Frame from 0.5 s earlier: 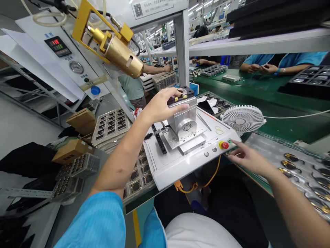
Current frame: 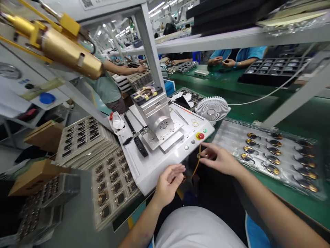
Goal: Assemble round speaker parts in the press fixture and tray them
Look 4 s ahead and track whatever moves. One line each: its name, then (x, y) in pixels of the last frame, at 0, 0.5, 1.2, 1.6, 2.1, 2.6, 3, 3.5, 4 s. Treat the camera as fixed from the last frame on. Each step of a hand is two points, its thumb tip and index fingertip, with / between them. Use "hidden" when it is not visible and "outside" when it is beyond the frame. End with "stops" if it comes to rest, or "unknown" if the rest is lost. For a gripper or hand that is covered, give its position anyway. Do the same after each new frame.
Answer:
rose-gold metal ring housing: (200, 156) (190, 184) (188, 186) (190, 187) (189, 197) (182, 197) (176, 192) (190, 198) (191, 196)
black round disc with flex cable: (251, 136) (251, 136) (252, 136) (227, 147) (188, 175) (176, 177) (170, 175) (174, 170) (184, 169)
left hand: (182, 175)/(182, 166) (192, 189)/(188, 174) (189, 191)/(185, 179) (194, 196)/(191, 178) (189, 211)/(189, 176) (181, 206)/(185, 175) (174, 200)/(178, 171) (197, 212)/(182, 172) (200, 215)/(192, 183)
right hand: (199, 161)/(197, 145) (192, 197)/(189, 171) (252, 136)/(252, 136) (226, 145)/(223, 143) (194, 174)/(188, 170) (188, 176)/(187, 180) (177, 135)/(186, 137) (179, 174)/(179, 172) (188, 167)/(188, 167)

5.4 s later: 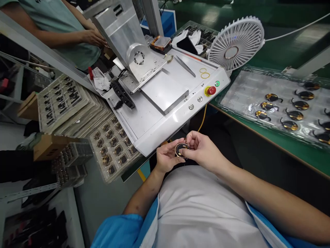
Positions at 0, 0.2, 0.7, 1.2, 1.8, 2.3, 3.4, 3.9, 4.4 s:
rose-gold metal ring housing: (181, 150) (181, 150) (180, 149) (177, 145) (175, 144) (176, 141) hidden (110, 173) (111, 171)
rose-gold metal ring housing: (111, 169) (111, 169) (111, 169) (111, 169) (111, 169) (111, 169) (111, 169) (104, 159) (90, 140)
black round disc with flex cable: (181, 150) (181, 150) (180, 149) (177, 145) (175, 144) (176, 141) hidden (110, 173) (111, 171)
left hand: (186, 162)/(177, 141) (185, 161)/(177, 141) (185, 160)/(174, 142) (183, 154)/(173, 139) (184, 153)/(171, 133) (184, 148)/(172, 131) (187, 165)/(185, 160) (111, 165)/(108, 169) (105, 147)/(97, 138)
right hand: (179, 151)/(189, 145) (181, 151)/(188, 144) (174, 153)/(186, 145) (172, 148)/(183, 147) (184, 91)/(193, 98) (176, 143)/(183, 145) unknown

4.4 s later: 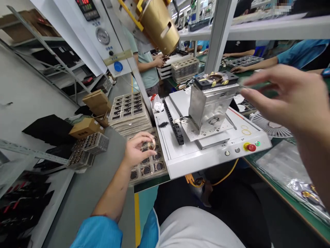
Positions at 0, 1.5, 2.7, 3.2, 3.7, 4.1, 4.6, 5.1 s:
rose-gold metal ring housing: (214, 76) (250, 157) (223, 193) (218, 195) (208, 192) (214, 195) (219, 193) (223, 199)
rose-gold metal ring housing: (152, 144) (233, 70) hidden hidden hidden hidden hidden hidden
black round disc with flex cable: (328, 182) (328, 182) (328, 182) (328, 182) (328, 182) outside (296, 175) (236, 178)
left hand: (157, 153)/(153, 144) (206, 130)/(208, 117) (215, 197)/(216, 176) (219, 214)/(217, 187) (206, 199)/(207, 183) (219, 209)/(217, 188) (225, 205)/(221, 183) (226, 211)/(228, 179)
right hand: (242, 93)/(243, 86) (243, 156)/(249, 143) (221, 202)/(231, 174) (217, 208)/(227, 176) (329, 185)/outside (326, 183)/(329, 182) (294, 173)/(286, 167) (240, 183)/(239, 187)

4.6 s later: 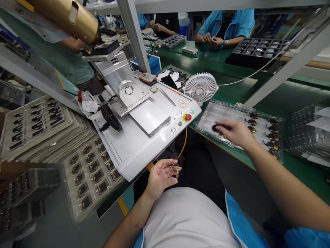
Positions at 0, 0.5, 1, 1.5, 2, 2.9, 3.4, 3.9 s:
rose-gold metal ring housing: (173, 172) (174, 177) (163, 181) (176, 178) (170, 174) (163, 173) (162, 173) (160, 171)
black round disc with flex cable: (216, 128) (174, 156) (153, 153) (169, 151) (170, 156) (161, 173) (161, 172) (159, 171)
left hand: (177, 181)/(173, 162) (174, 190)/(176, 156) (170, 196)/(155, 155) (185, 194)/(173, 159) (177, 183)/(176, 164) (168, 187)/(160, 164) (167, 187)/(157, 164) (165, 180)/(156, 163)
right hand: (216, 127)/(212, 124) (181, 156)/(181, 160) (167, 119)/(175, 119) (169, 152)/(169, 153) (169, 159)/(171, 157) (161, 174)/(170, 166) (157, 174)/(168, 163) (154, 171)/(166, 172)

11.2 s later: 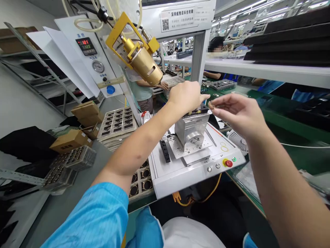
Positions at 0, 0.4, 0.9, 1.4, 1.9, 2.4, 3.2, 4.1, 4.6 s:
rose-gold metal ring housing: (211, 105) (250, 171) (243, 177) (233, 176) (231, 176) (214, 198) (214, 201) (207, 204) (196, 203)
black round disc with flex cable: hidden hidden hidden (287, 199) (287, 199) (287, 199) hidden (214, 188) (200, 179)
right hand: (210, 112)/(212, 106) (251, 174)/(248, 167) (246, 178)/(242, 174) (229, 177)/(236, 160) (229, 176)/(232, 159) (212, 212)/(213, 182) unknown

